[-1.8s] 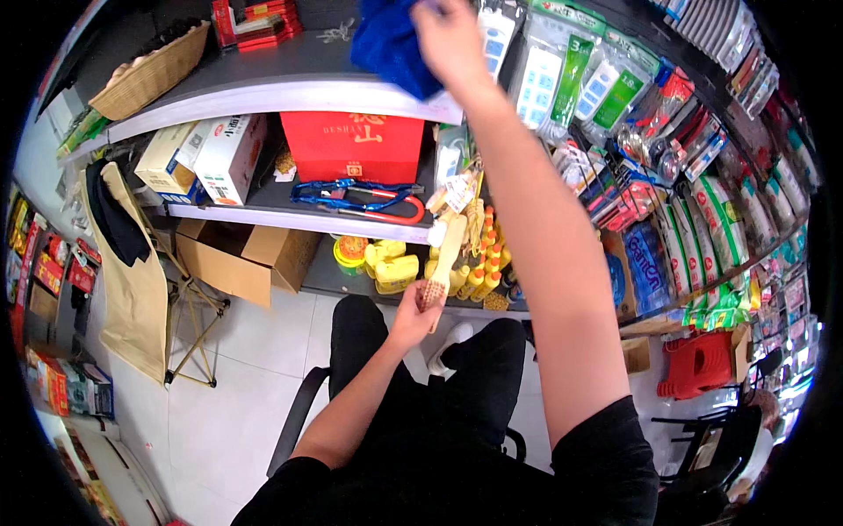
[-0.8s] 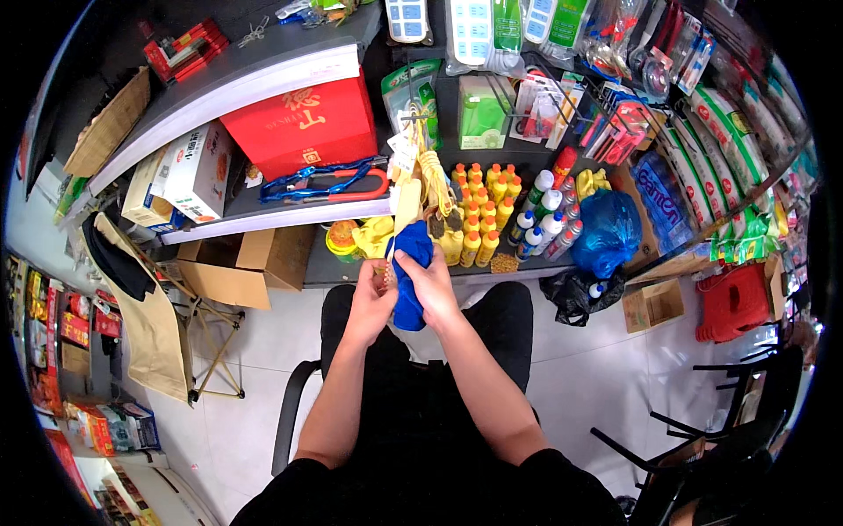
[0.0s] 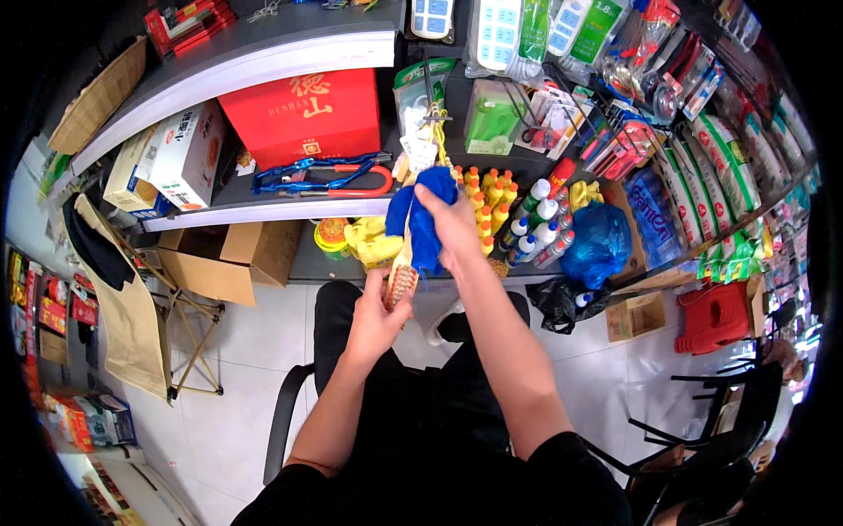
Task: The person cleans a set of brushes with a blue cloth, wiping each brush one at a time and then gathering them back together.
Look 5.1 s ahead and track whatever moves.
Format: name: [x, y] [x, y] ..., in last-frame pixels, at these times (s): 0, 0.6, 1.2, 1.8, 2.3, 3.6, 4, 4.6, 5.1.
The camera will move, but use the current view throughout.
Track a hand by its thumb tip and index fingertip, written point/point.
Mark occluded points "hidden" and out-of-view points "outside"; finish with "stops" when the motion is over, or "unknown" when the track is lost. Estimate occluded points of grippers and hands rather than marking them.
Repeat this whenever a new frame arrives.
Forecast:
blue cloth: [421, 217] [425, 216] [427, 225] [425, 237] [418, 266] [430, 293] [420, 306] [403, 284] [412, 289]
left hand: [410, 291]/[397, 271] [412, 292]/[400, 275] [415, 292]/[402, 276] [411, 290]/[400, 277] [407, 289]/[399, 274] [402, 271]/[413, 272] [397, 265]/[408, 251] [393, 270]/[400, 255] [390, 261]/[401, 245]
right hand: [419, 185]/[423, 184] [424, 184]/[431, 183] [423, 194]/[432, 189] [421, 206]/[428, 199] [405, 244]/[411, 234] [432, 284]/[418, 276] [396, 343]/[423, 293] [382, 320]/[396, 273] [403, 248]/[410, 219]

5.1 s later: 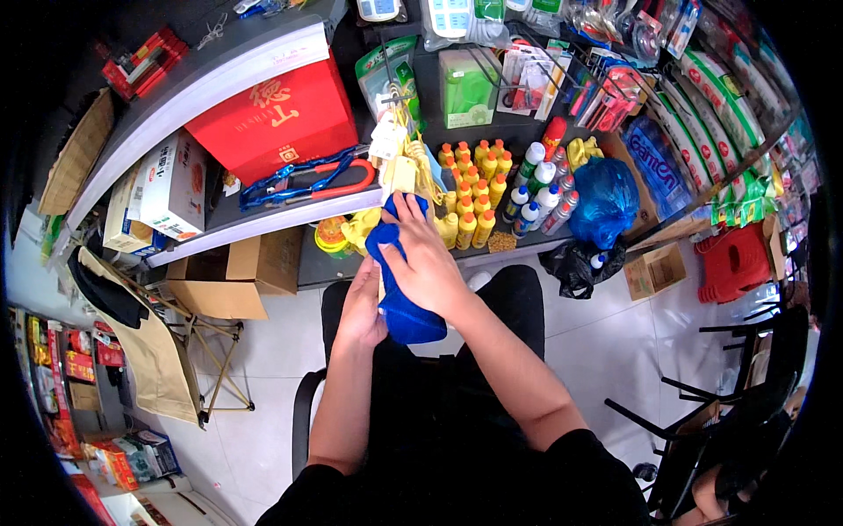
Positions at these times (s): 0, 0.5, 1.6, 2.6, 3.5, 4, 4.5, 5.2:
blue cloth: [403, 283] [407, 272] [397, 218] [433, 280] [419, 281] [432, 309] [439, 320] [407, 301]
wooden brush with red bristles: [393, 239] [408, 232] [358, 228] [366, 209] [390, 188] [362, 195] stops
wooden brush with red bristles: hidden hidden hidden [410, 216] [411, 213] [415, 261] [410, 264] [402, 260]
left hand: [378, 257]/[388, 238] [374, 257]/[392, 244] [370, 252]/[389, 244] [371, 248]/[352, 233] [368, 244]/[357, 237] [395, 284]/[407, 280] [393, 290]/[415, 282] [387, 287]/[410, 278]
right hand: [386, 243]/[390, 211] [402, 243]/[400, 216] [398, 214]/[400, 192] [420, 252]/[421, 247] [412, 260]/[414, 236] [427, 283]/[419, 270] [441, 290]/[433, 280] [408, 338]/[402, 302]

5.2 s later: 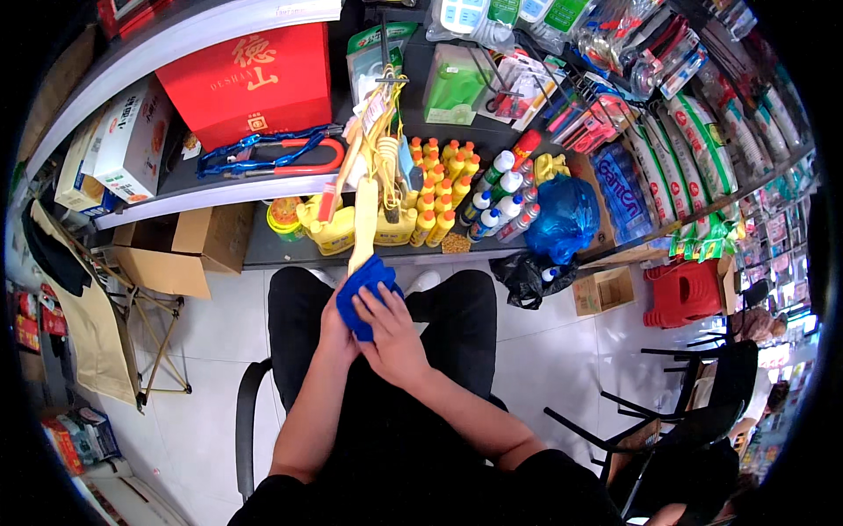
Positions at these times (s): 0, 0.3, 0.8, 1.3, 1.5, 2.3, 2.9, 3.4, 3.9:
blue cloth: [365, 295] [376, 286] [365, 300] [367, 286] [363, 285] [365, 305] [377, 280] [387, 254] [378, 288]
wooden brush with red bristles: [362, 250] [379, 254] [366, 246] [360, 241] [367, 244] [369, 248] [365, 248] [372, 259] [366, 249]
left hand: [343, 277]/[368, 270] [358, 286]/[376, 279] [346, 267]/[374, 266] [336, 254]/[367, 253] [344, 267]/[365, 260] [345, 265]/[368, 261] [347, 261]/[363, 252] [354, 262]/[377, 260] [342, 255]/[364, 251]
right hand: [362, 333]/[360, 294] [364, 320]/[366, 275] [359, 338]/[357, 297] [349, 324]/[355, 282] [357, 315]/[359, 270] [361, 299]/[355, 256] [365, 309]/[361, 269] [385, 218]/[382, 189] [377, 285]/[373, 268]

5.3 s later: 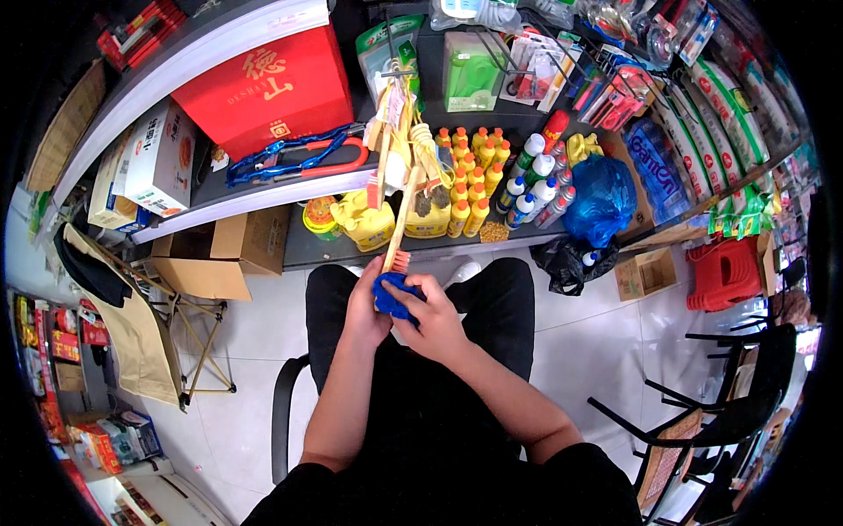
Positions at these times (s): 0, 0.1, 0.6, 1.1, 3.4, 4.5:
blue cloth: [396, 297] [400, 288] [418, 242] [400, 223] [440, 283] [436, 236]
wooden brush with red bristles: [398, 237] [399, 235] [396, 248] [396, 249] [398, 235] [378, 234]
left hand: [372, 256]/[394, 253] [373, 255]/[399, 259] [378, 255]/[400, 249] [376, 263]/[400, 265] [391, 270]/[385, 253] [347, 259]/[358, 256]
right hand: [396, 312]/[388, 281] [399, 302]/[393, 272] [420, 211]/[423, 209] [405, 228]/[404, 205] [446, 247]/[445, 250] [428, 196]/[445, 187]

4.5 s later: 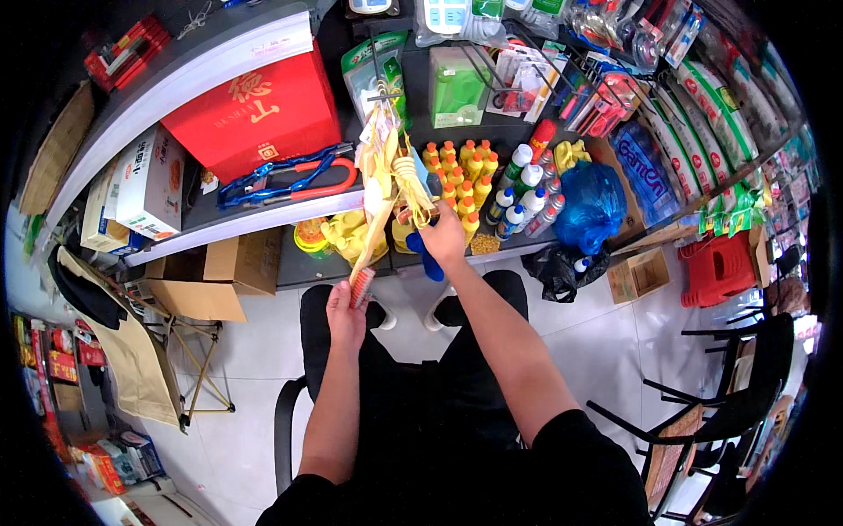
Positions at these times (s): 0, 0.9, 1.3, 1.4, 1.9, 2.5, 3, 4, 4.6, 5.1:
blue cloth: [428, 252] [431, 282] [441, 303] [437, 300] [438, 303] [438, 305] [438, 308] [437, 310] [446, 304] [449, 306]
wooden brush with red bristles: [370, 252] [385, 220] [385, 220] [385, 220] hidden hidden hidden hidden hidden hidden
black smartphone: hidden hidden hidden hidden hidden hidden hidden [325, 489] [278, 387] [280, 383]
left hand: [340, 279]/[351, 276] [361, 311]/[367, 313] [328, 381]/[333, 382] [319, 411]/[324, 413] [345, 433]/[348, 426] [340, 420]/[348, 418] [324, 447]/[339, 443] [336, 500]/[322, 481] [244, 419]/[299, 354] [246, 419]/[301, 353]
right hand: [419, 213]/[435, 203] [428, 252]/[441, 241] [435, 271]/[441, 259] [432, 272]/[437, 261] [433, 272]/[436, 269] [435, 274]/[436, 273] [435, 276]/[437, 275] [433, 280]/[435, 279] [442, 272]/[444, 273] [443, 271]/[443, 273]

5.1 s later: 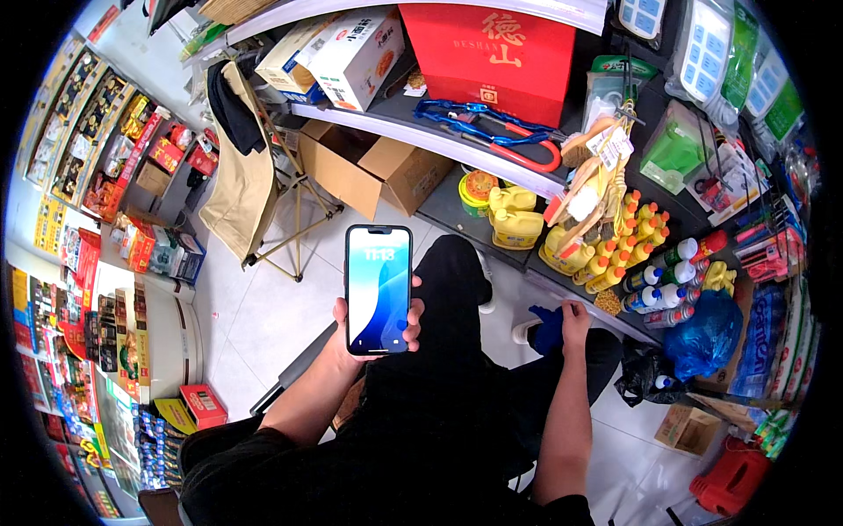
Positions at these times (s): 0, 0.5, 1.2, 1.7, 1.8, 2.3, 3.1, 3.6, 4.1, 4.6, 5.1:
black smartphone: [378, 289] [389, 323] [351, 388] hidden hidden hidden hidden hidden hidden hidden hidden
left hand: [322, 297]/[415, 277] [372, 332]/[405, 319] [362, 402]/[365, 377] [372, 390]/[367, 369] [367, 392]/[367, 373] [348, 406]/[358, 391] [327, 359]/[353, 358] [436, 69]/outside outside outside [423, 60]/[410, 0]

